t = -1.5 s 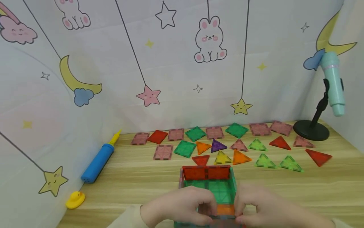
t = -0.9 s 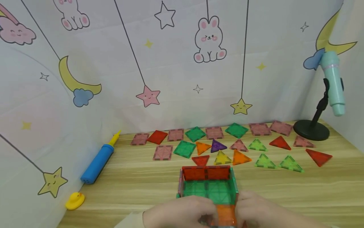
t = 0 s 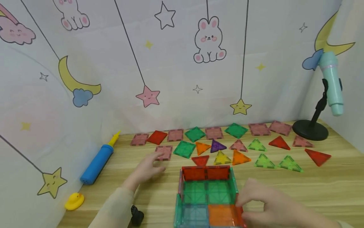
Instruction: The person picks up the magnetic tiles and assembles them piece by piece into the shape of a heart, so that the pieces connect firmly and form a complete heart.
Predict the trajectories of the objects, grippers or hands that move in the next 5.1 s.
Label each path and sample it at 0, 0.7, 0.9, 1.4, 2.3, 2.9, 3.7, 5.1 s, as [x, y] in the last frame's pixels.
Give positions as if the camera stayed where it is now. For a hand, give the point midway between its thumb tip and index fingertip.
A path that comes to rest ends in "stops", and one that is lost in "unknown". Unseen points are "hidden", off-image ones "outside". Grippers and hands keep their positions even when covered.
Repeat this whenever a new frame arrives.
pink square tile: [164, 153] [162, 166] [165, 159] [195, 178] stops
red square tile: [157, 137] [157, 137] [157, 137] [157, 137] [157, 137] [158, 140] [170, 147] [220, 177]
left hand: [163, 159] [159, 165] [165, 161] [193, 177] [159, 149] [160, 149] [167, 152] [147, 147]
right hand: [234, 208] [241, 194] [243, 186] [241, 181] [243, 175] [248, 173] [242, 167] [219, 175]

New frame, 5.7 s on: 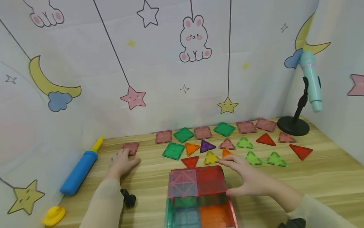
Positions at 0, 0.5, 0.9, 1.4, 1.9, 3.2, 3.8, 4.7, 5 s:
pink square tile: [130, 148] [135, 156] [157, 154] [197, 174] [216, 194] [217, 211] stops
green square tile: [173, 151] [173, 151] [173, 151] [173, 151] [173, 151] [164, 161] [176, 187] [184, 214] [183, 214]
left hand: [134, 153] [133, 160] [154, 156] [189, 176] [174, 157] [158, 159] [167, 184] [177, 213] [174, 191]
right hand: [216, 174] [219, 173] [215, 166] [200, 167] [216, 190] [222, 202] [224, 180] [221, 177] [221, 177]

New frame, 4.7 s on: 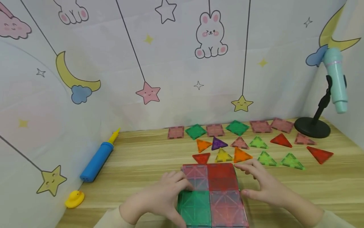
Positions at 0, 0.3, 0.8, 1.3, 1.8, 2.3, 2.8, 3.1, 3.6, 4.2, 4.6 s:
pink square tile: [196, 177] [196, 177] [196, 177] [194, 177] [195, 185] stops
red square tile: [222, 177] [222, 177] [222, 177] [222, 176] [224, 184] stops
yellow triangle tile: [223, 156] [223, 156] [223, 156] [223, 156] [223, 156] [218, 161] [208, 161] [214, 164] [216, 162] [210, 164] [208, 164]
orange triangle tile: [241, 156] [241, 156] [241, 156] [241, 156] [241, 156] [234, 158] [227, 160] [224, 161] [225, 157] [220, 158] [213, 157]
left hand: [188, 206] [185, 185] [173, 153] [185, 172] [185, 163] [194, 160] [189, 162] [193, 163] [197, 161] [199, 162] [198, 153]
right hand: [233, 175] [233, 175] [228, 168] [224, 168] [225, 163] [219, 160] unknown

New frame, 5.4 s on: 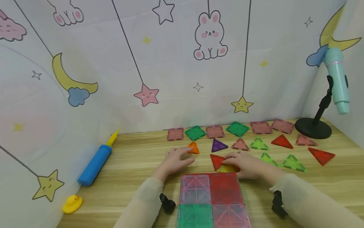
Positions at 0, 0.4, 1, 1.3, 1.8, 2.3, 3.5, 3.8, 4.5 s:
magnetic tile box: [212, 204] [212, 204] [210, 204] [193, 196] [169, 183] [160, 180] stops
pink square tile: [195, 189] [195, 189] [194, 189] [179, 180] [157, 165] [150, 161] stops
red square tile: [226, 188] [226, 188] [224, 187] [206, 178] [182, 163] [174, 159] stops
pink square tile: [230, 217] [230, 217] [229, 217] [210, 209] [182, 187] [171, 183] stops
green square tile: [195, 217] [195, 217] [194, 218] [177, 210] [154, 190] [144, 184] stops
red triangle tile: [217, 161] [231, 164] [230, 165] [230, 165] [230, 165] [230, 165] [224, 172] [225, 172] [217, 176]
yellow triangle tile: [225, 169] [241, 176] [239, 180] [239, 180] [239, 180] [239, 180] [225, 178] [224, 181] [218, 186]
orange triangle tile: hidden hidden hidden hidden [252, 179] [252, 179] [240, 196] [234, 198] [223, 207]
left hand: [191, 153] [190, 169] [185, 176] [171, 168] [152, 156] [150, 150] [215, 179] [221, 176] [216, 177]
right hand: [219, 169] [230, 174] [225, 176] [211, 169] [187, 156] [206, 158] [220, 173] [219, 172] [218, 153]

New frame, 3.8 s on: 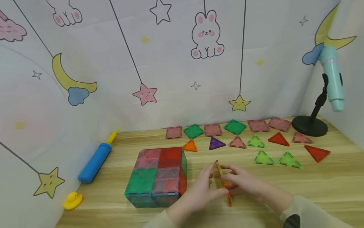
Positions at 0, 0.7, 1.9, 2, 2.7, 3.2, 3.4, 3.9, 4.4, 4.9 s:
red triangle tile: [217, 167] [209, 171] [209, 168] [210, 169] [211, 168] [210, 166] [210, 166] [211, 169] stops
yellow triangle tile: [220, 178] [214, 183] stops
orange triangle tile: [227, 193] [217, 201] stops
orange triangle tile: [190, 146] [190, 146] [204, 148] [209, 148] [209, 148] [210, 149] [215, 155] [220, 160] [234, 170] [235, 172]
purple triangle tile: [216, 144] [216, 144] [213, 147] [218, 145] [218, 145] [219, 147] [226, 155] [231, 162] [242, 174] [240, 176]
pink triangle tile: [237, 142] [237, 142] hidden hidden hidden hidden hidden [241, 178] [247, 196] [241, 198]
right hand: [216, 169] [215, 151] [218, 146] [224, 144] [219, 143] [214, 147] [219, 154] [225, 159] [231, 167] [230, 169]

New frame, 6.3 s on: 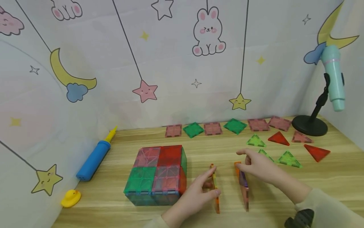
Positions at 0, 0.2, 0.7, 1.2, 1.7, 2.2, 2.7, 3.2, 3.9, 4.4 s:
green square tile: [235, 126] [235, 126] [235, 126] [232, 137] [225, 147] [224, 158] [226, 163] stops
pink square tile: [213, 129] [213, 129] [213, 129] [213, 129] [213, 129] [213, 129] [213, 129] [213, 129] [213, 129] [224, 137]
right hand: [231, 156] [234, 146] [230, 136] [228, 145] [223, 149] [223, 153] [226, 157] [230, 160] [220, 136] [225, 141]

